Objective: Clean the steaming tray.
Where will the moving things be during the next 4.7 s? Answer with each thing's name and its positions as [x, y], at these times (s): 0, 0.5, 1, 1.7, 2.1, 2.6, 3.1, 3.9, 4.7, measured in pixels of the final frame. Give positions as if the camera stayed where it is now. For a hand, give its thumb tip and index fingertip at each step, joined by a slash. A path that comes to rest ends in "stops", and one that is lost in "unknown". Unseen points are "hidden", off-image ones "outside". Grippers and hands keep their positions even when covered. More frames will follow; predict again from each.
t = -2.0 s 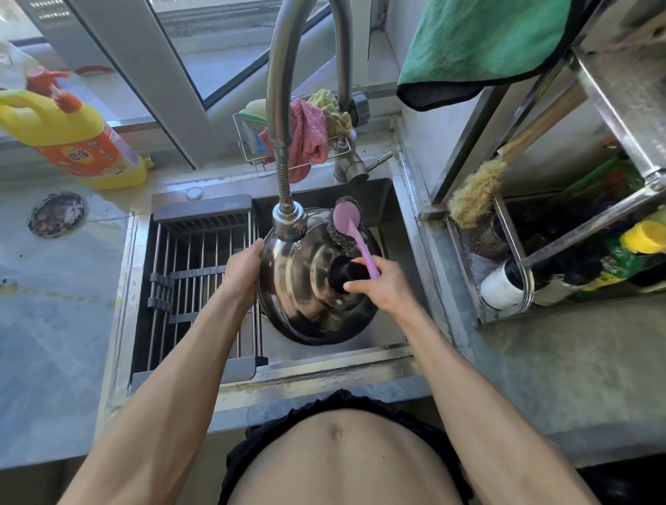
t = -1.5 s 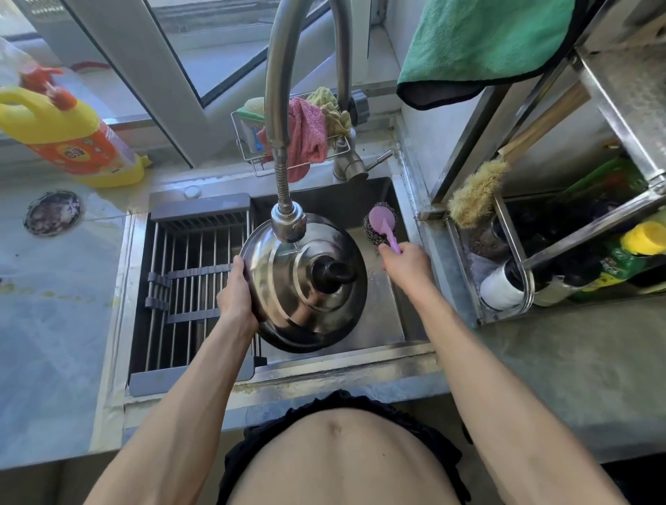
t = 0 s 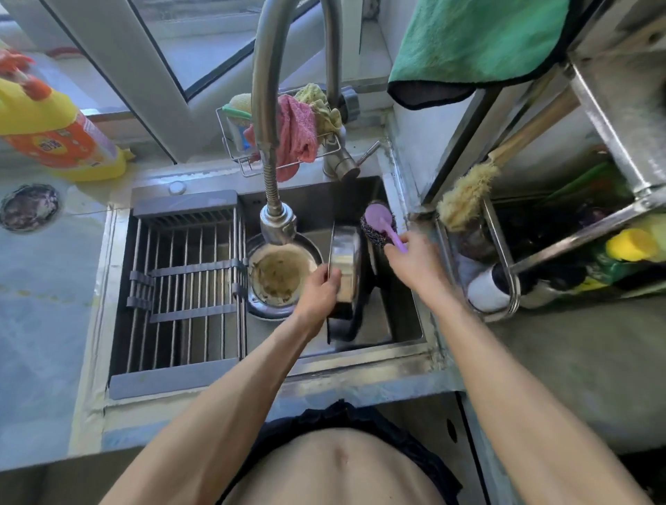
large steel pot lid with black knob: [349, 281] [337, 292] [316, 282] stops
shallow steel lid with center screw: [282, 275] [282, 275] [276, 269] [274, 269] [274, 257] [270, 260] [272, 279] [278, 282] [306, 241]
purple-handled steel wool scrubber: [383, 224] [375, 224] [346, 246] [356, 254] [367, 249] [341, 230] [325, 239] [330, 240] [369, 222]
gray and steel drain rack: [183, 292] [183, 292] [183, 292] [183, 292] [183, 292] [183, 292] [183, 292] [180, 280] [174, 278]
left hand: [337, 271]/[343, 280] [349, 321]/[356, 310] [294, 311]/[298, 308] [290, 309]/[298, 302] [289, 291]/[290, 293] [295, 311]/[296, 301] [287, 312]/[274, 297] [252, 307]/[244, 267] [255, 304]/[236, 265]
right hand: [388, 246]/[393, 254] [365, 262]/[377, 249] [356, 273]/[356, 265] [361, 281]/[360, 286] [360, 279]/[368, 289] [311, 261]/[330, 264] [313, 286]/[319, 279] [325, 288]/[327, 282] [347, 267]/[350, 259]

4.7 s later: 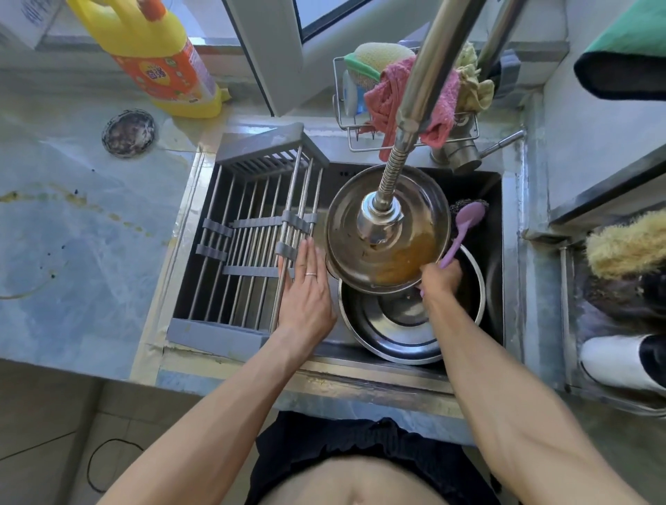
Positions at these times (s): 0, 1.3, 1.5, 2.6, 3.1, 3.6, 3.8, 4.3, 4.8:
shallow steel lid with center screw: [388, 231] [378, 253] [374, 263] [391, 264] [354, 255] [370, 256] [378, 248] [391, 231] [390, 236]
purple-handled steel wool scrubber: [464, 224] [418, 239] [412, 239] [349, 228] [350, 276] [402, 221] [416, 220] stops
left hand: [320, 288]/[311, 243] [335, 288]/[328, 235] [327, 288]/[325, 238] [332, 292]/[338, 239] [318, 282]/[291, 222] [321, 296]/[322, 243] [331, 284]/[331, 230] [340, 264]/[340, 210] [342, 272]/[338, 216]
right hand: [425, 270]/[430, 261] [444, 294]/[443, 285] [440, 281]/[428, 264] [382, 271]/[358, 246] [382, 306]/[369, 310] [420, 244]/[426, 260] [467, 203]/[468, 197] [470, 168]/[478, 151] [463, 169]/[479, 155]

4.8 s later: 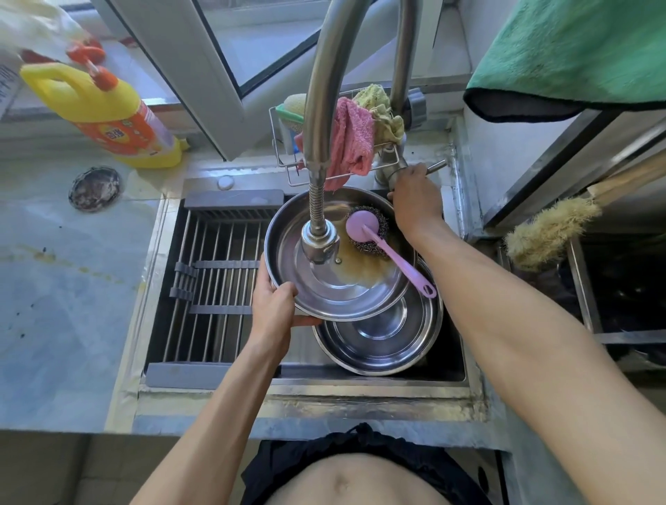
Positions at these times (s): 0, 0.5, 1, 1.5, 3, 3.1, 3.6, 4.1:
shallow steel lid with center screw: [339, 256] [337, 258] [319, 261] [308, 274] [307, 291] [304, 297] [306, 302] [300, 304]
purple-handled steel wool scrubber: [375, 237] [375, 237] [355, 235] [339, 294] [314, 248] [321, 260] [319, 247] [338, 257]
left hand: [299, 294]/[290, 244] [296, 301]/[285, 251] [282, 305]/[266, 251] [265, 300]/[254, 240] [263, 307]/[259, 257] [256, 313]/[261, 267] [255, 292]/[275, 253] [248, 296]/[275, 246]
right hand: [402, 188]/[414, 174] [398, 190]/[416, 173] [390, 295]/[389, 284] [359, 313]/[355, 319] [336, 291]/[317, 266] [349, 297]/[324, 281] [340, 263]/[347, 262] [356, 271]/[357, 266]

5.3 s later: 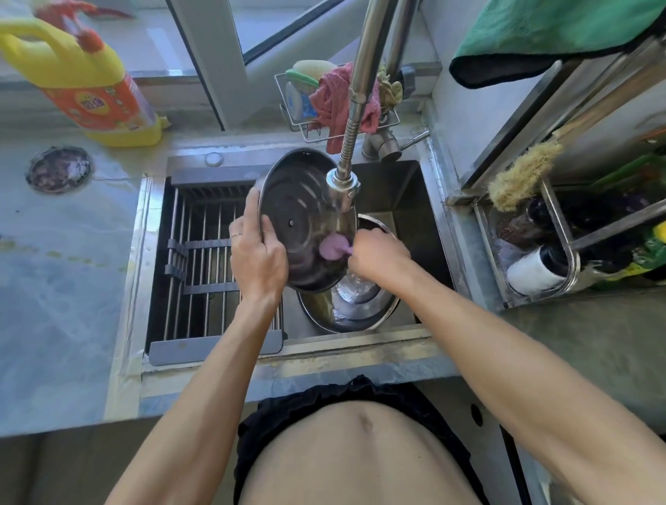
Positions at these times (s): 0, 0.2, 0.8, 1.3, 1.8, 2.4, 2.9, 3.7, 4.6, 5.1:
shallow steel lid with center screw: [305, 221] [295, 213] [318, 240] [317, 247] [312, 241] [303, 236] [313, 230] [308, 215] [309, 222] [320, 256]
purple-handled steel wool scrubber: [336, 248] [307, 263] [298, 254] [304, 269] [306, 280] [302, 282] [342, 257] [309, 270] [349, 229] [318, 297]
left hand: [261, 217]/[253, 186] [249, 221]/[230, 197] [269, 240]/[260, 218] [264, 243]/[261, 221] [262, 229]/[259, 208] [255, 229]/[249, 206] [273, 225]/[261, 196] [265, 231]/[249, 201] [263, 241]/[241, 219] [268, 250]/[273, 238]
right hand: [360, 252]/[362, 247] [338, 274]/[337, 279] [331, 264]/[323, 273] [342, 275]/[344, 286] [340, 279]/[341, 291] [338, 279]/[341, 292] [368, 269]/[365, 263] [331, 275]/[336, 281] [365, 253]/[364, 258] [351, 296]/[334, 292]

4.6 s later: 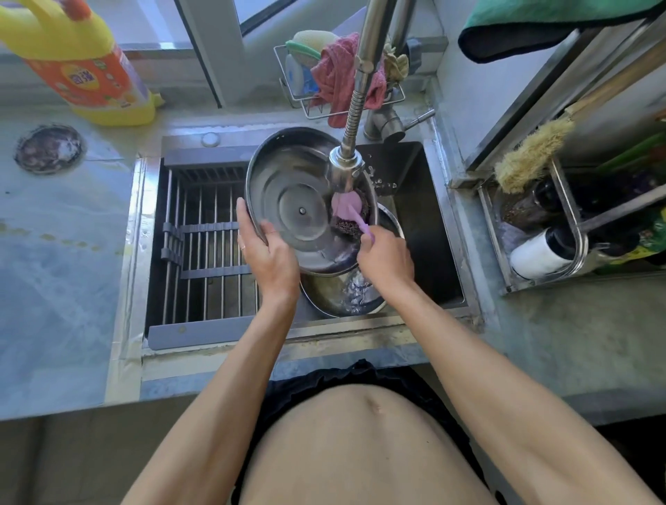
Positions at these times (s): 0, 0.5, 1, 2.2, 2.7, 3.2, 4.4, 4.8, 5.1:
shallow steel lid with center screw: [310, 203] [321, 239] [311, 235] [342, 248] [324, 226] [325, 234] [331, 259] [308, 222] [320, 222]
purple-handled steel wool scrubber: [351, 211] [319, 280] [326, 204] [347, 207] [312, 258] [322, 200] [295, 231] [345, 240] [300, 247]
left hand: [263, 223]/[240, 200] [268, 232]/[273, 221] [246, 227]/[256, 208] [285, 214]/[295, 199] [272, 216]/[263, 197] [284, 227]/[272, 204] [264, 238]/[284, 230] [261, 205]/[250, 183] [273, 216]/[261, 196]
right hand: [368, 236]/[367, 241] [353, 279]/[336, 275] [363, 218]/[348, 208] [377, 213]/[366, 203] [340, 256]/[324, 254] [334, 220]/[321, 209] [334, 228]/[299, 226] [370, 243]/[372, 242] [318, 252]/[306, 259]

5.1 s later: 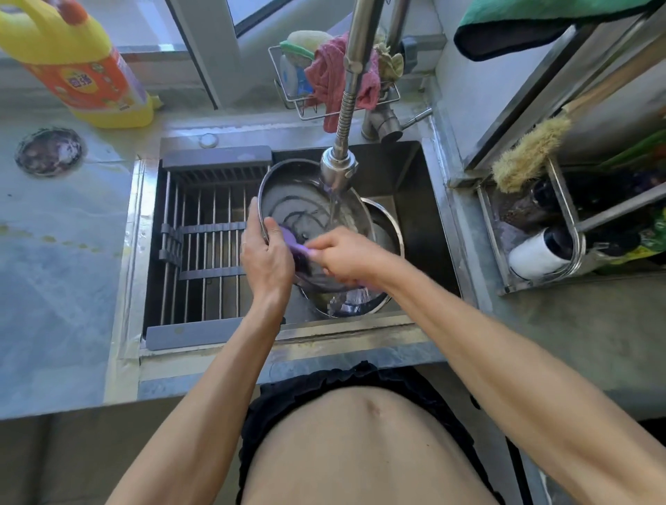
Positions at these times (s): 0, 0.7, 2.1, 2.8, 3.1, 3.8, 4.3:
shallow steel lid with center screw: [315, 223] [325, 231] [333, 260] [345, 224] [330, 240] [359, 224] [345, 212]
purple-handled steel wool scrubber: [295, 248] [313, 194] [310, 211] [306, 241] [334, 216] [434, 220] [419, 229]
left hand: [268, 217]/[257, 197] [272, 223]/[259, 198] [284, 209]/[301, 199] [289, 223]/[284, 210] [277, 234]/[272, 220] [316, 265]/[318, 251] [328, 255]/[311, 222]
right hand: [313, 253]/[301, 260] [339, 219]/[325, 211] [353, 223]/[334, 212] [326, 238]/[317, 255] [343, 217]/[341, 234] [404, 242]/[412, 244] [397, 249]/[395, 247]

